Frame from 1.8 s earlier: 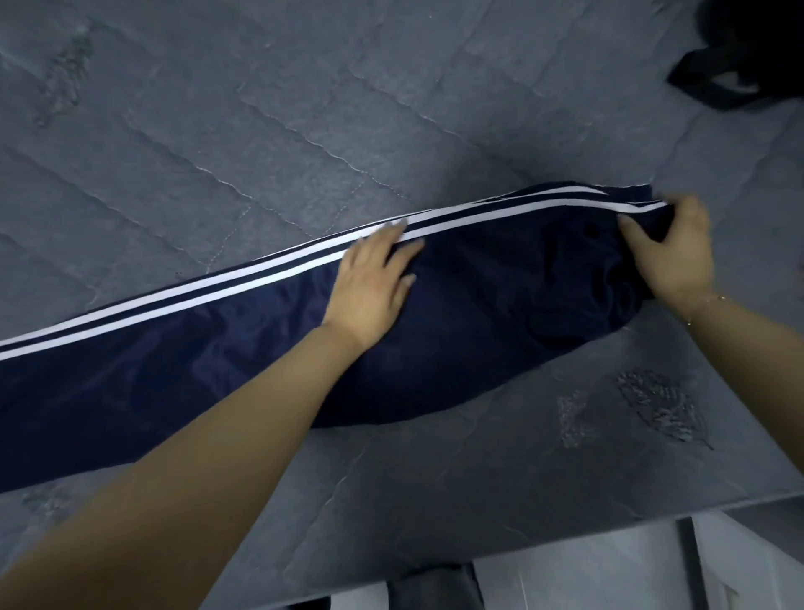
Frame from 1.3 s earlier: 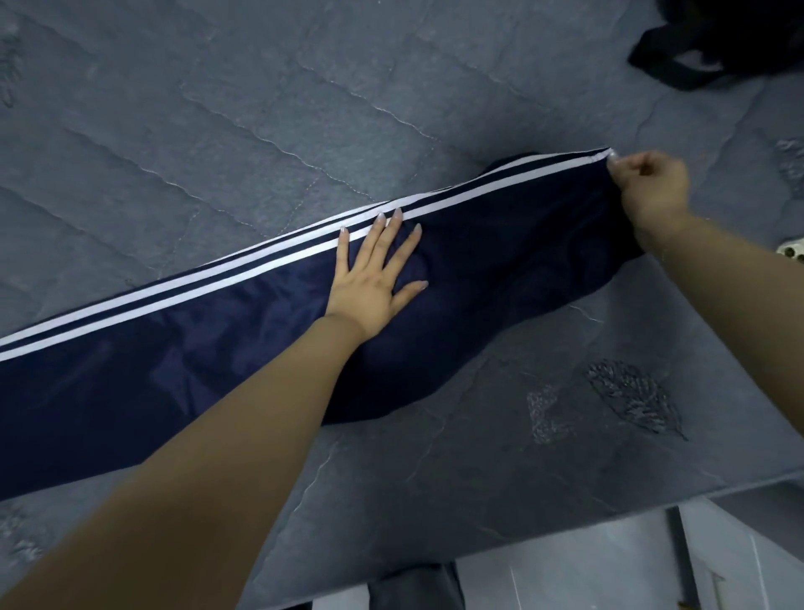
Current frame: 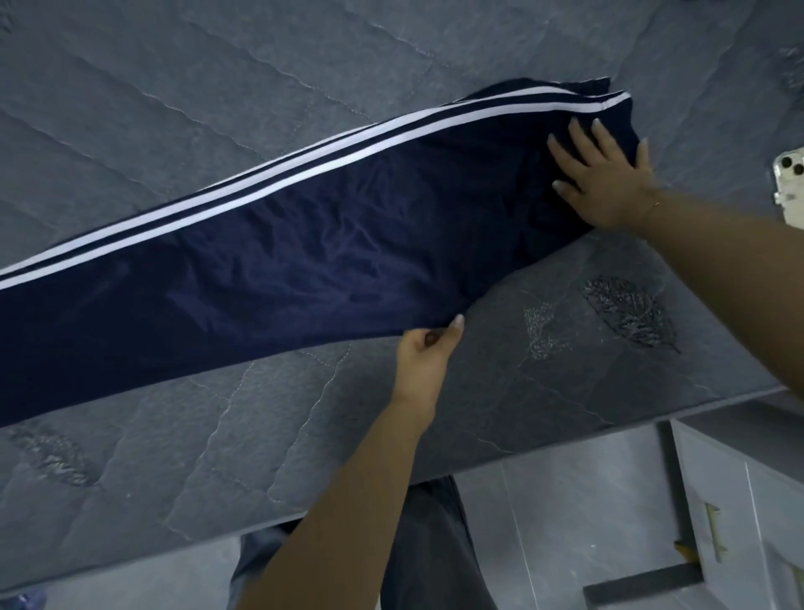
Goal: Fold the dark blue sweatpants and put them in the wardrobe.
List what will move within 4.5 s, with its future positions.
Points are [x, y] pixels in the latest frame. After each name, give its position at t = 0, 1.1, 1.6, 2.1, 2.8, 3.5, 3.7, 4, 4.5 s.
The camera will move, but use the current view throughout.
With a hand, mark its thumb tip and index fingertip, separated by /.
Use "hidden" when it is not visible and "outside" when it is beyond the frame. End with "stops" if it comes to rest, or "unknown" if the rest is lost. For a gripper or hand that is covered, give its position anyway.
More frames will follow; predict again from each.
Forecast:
dark blue sweatpants with white stripes: [320, 252] [314, 241] [225, 261] [180, 291] [99, 311] [74, 325] [74, 325] [71, 329] [88, 322]
left hand: [462, 315]/[466, 331] [407, 239]/[405, 245] [302, 229]/[321, 233] [262, 252]/[216, 234] outside outside [106, 347]/[88, 303] [139, 346]/[111, 304] [294, 341]/[271, 318]
right hand: [555, 184]/[553, 142] [609, 117]/[599, 127] [358, 240]/[342, 176] [339, 300]/[324, 251] [197, 342]/[140, 317] [176, 347]/[146, 319] [235, 269]/[218, 258] [196, 229]/[229, 219] [197, 193]/[217, 200]

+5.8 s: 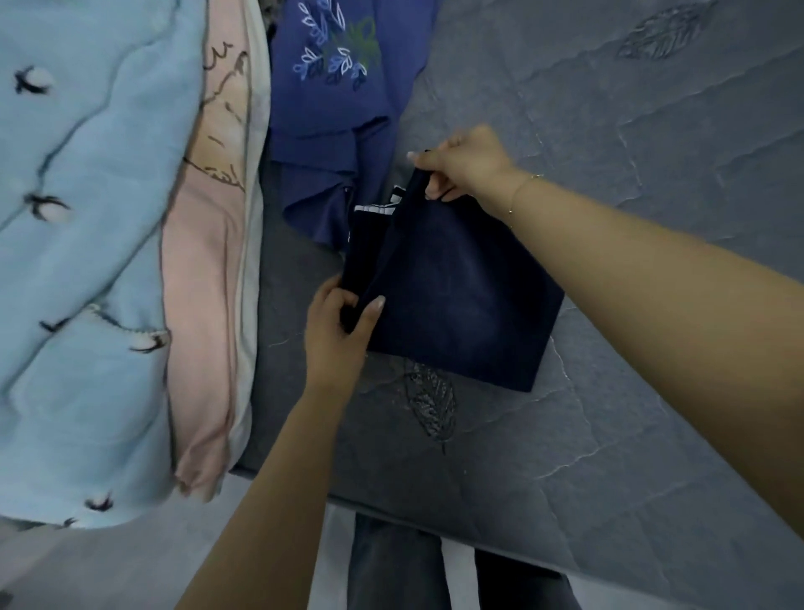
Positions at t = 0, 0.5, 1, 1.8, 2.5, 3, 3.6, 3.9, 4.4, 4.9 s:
dark blue sweatpants with white stripes: [452, 292] [482, 286] [460, 291] [450, 365] [429, 349] [438, 373] outside outside hidden hidden
left hand: [378, 299]/[365, 313] [413, 281]/[382, 253] [385, 236]/[378, 235] [431, 279]/[414, 253] [390, 418]/[388, 423] [410, 380]/[394, 373] outside outside unknown
right hand: [408, 157]/[432, 168] [428, 169]/[453, 174] [396, 174]/[406, 178] [497, 334]/[486, 327] [507, 344]/[505, 373] [472, 378]/[468, 354] outside outside unknown

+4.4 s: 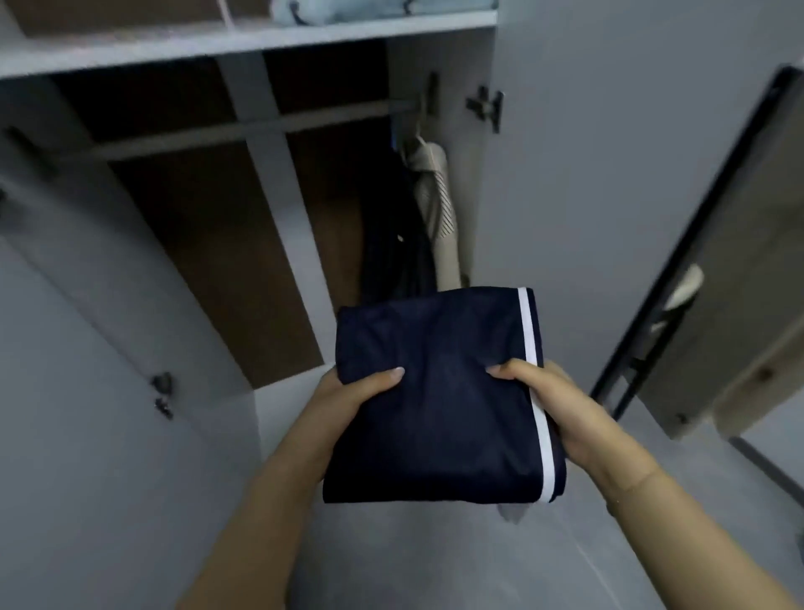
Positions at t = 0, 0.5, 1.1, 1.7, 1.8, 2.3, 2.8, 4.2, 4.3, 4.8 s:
dark blue sweatpants with white stripes: [442, 396] outside outside outside outside outside outside outside hidden hidden
left hand: [406, 369]/[390, 349] outside outside outside outside outside outside [429, 176]/[429, 124] [468, 216]/[471, 163] outside
right hand: [490, 376]/[477, 362] outside outside outside outside outside outside [506, 169]/[529, 114] [556, 224]/[595, 167] outside

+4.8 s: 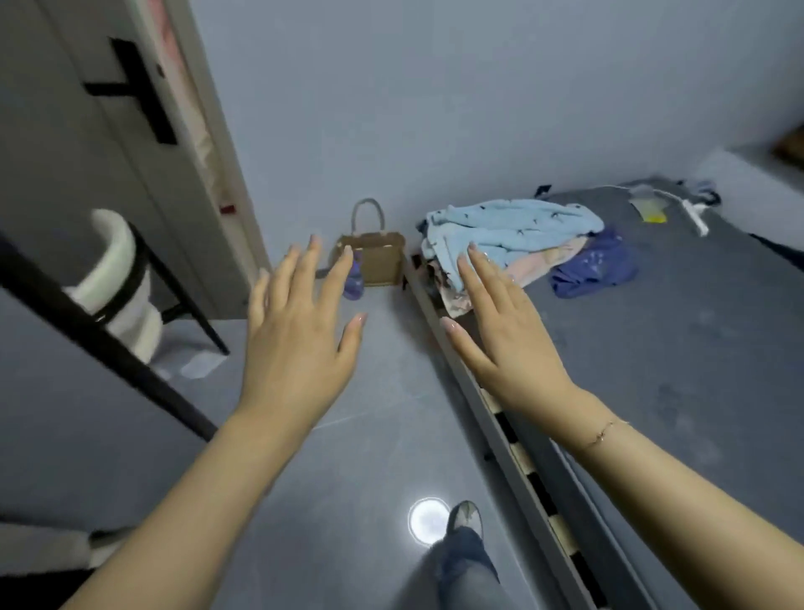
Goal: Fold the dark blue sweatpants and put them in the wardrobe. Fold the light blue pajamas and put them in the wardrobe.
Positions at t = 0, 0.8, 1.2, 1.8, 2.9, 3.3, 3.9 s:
light blue fleece pajama top: [502, 233] [502, 233] [502, 233] [506, 224] [549, 307] [554, 335] [526, 320]
left hand: [357, 316]/[339, 255] [578, 236]/[577, 216] [539, 221]/[539, 211] [538, 223]/[534, 225] [599, 341]/[605, 339] [619, 346]/[602, 341] [548, 290]/[536, 288]
right hand: [446, 319]/[462, 255] [611, 245]/[627, 226] [566, 230]/[580, 223] [556, 257]/[557, 254] [607, 358]/[603, 355] [623, 374]/[615, 378] [600, 348]/[597, 346]

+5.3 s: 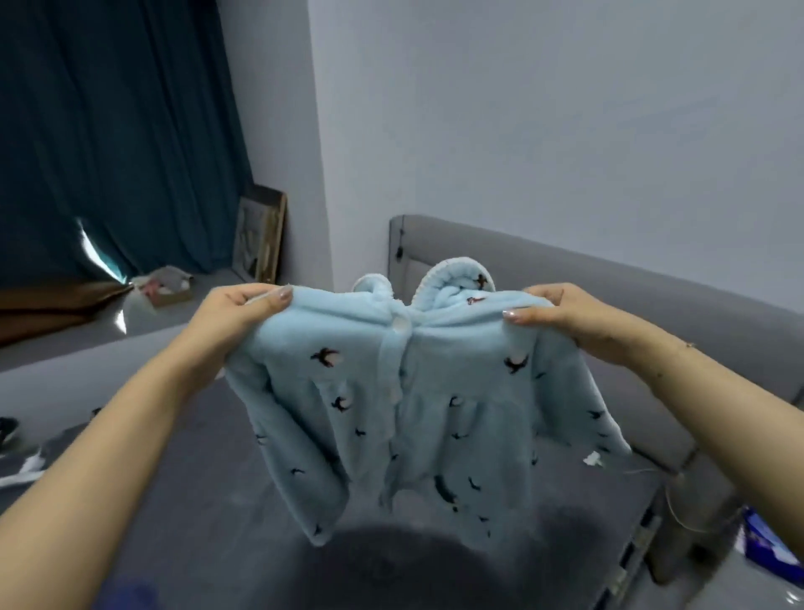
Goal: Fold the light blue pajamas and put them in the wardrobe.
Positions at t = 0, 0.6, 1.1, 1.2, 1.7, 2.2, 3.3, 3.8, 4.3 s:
light blue fleece pajama top: [415, 390] [519, 386] [617, 297] [629, 267] [570, 263] [436, 491] [423, 552] [419, 554] [424, 548]
left hand: [293, 290]/[303, 294] [436, 330]/[450, 350] [510, 236]/[517, 239] [527, 214]/[532, 218] [486, 259]/[491, 258] [351, 521]/[356, 519] outside outside [325, 540]/[333, 548]
right hand: [504, 321]/[502, 323] [625, 273]/[618, 269] [656, 257]/[657, 261] [677, 227]/[676, 232] [638, 269]/[630, 280] [452, 561]/[445, 561] outside outside [409, 555]/[398, 550]

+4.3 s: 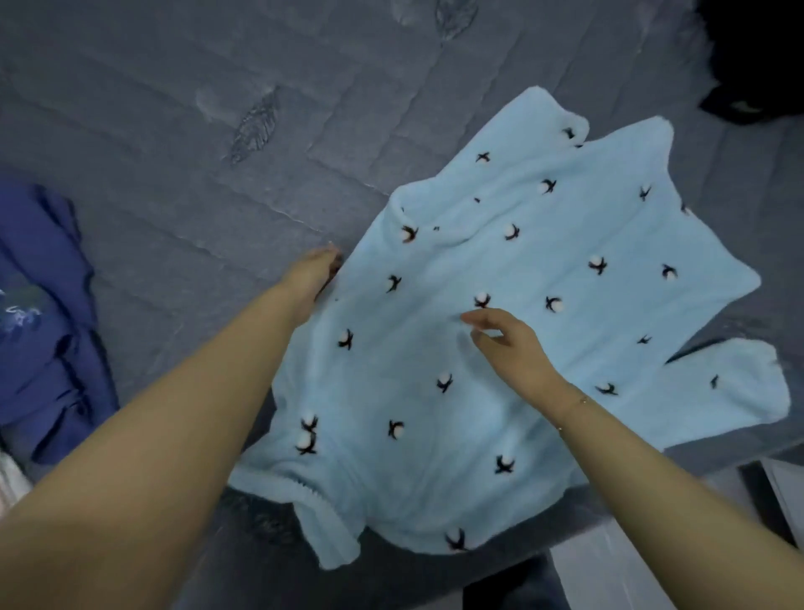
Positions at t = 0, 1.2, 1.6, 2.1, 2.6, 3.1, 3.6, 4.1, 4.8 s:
light blue fleece pajama top: [502, 321] [485, 300] [498, 297] [491, 267] [490, 273] [503, 297] [519, 288] [526, 308] [529, 346]
left hand: [335, 245]/[348, 262] [421, 217]/[395, 206] [446, 244]/[428, 232] [397, 147]/[393, 152] [566, 252]/[553, 213] [633, 330]/[613, 304] [629, 397]/[619, 394] [598, 499]/[566, 509] [574, 573]/[556, 551]
right hand: [476, 333]/[460, 319] [569, 141]/[596, 149] [592, 157]/[587, 145] [542, 62]/[552, 67] [655, 179]/[650, 196] [708, 273]/[709, 278] [761, 257]/[746, 260] [740, 413]/[740, 411] [768, 527]/[738, 489]

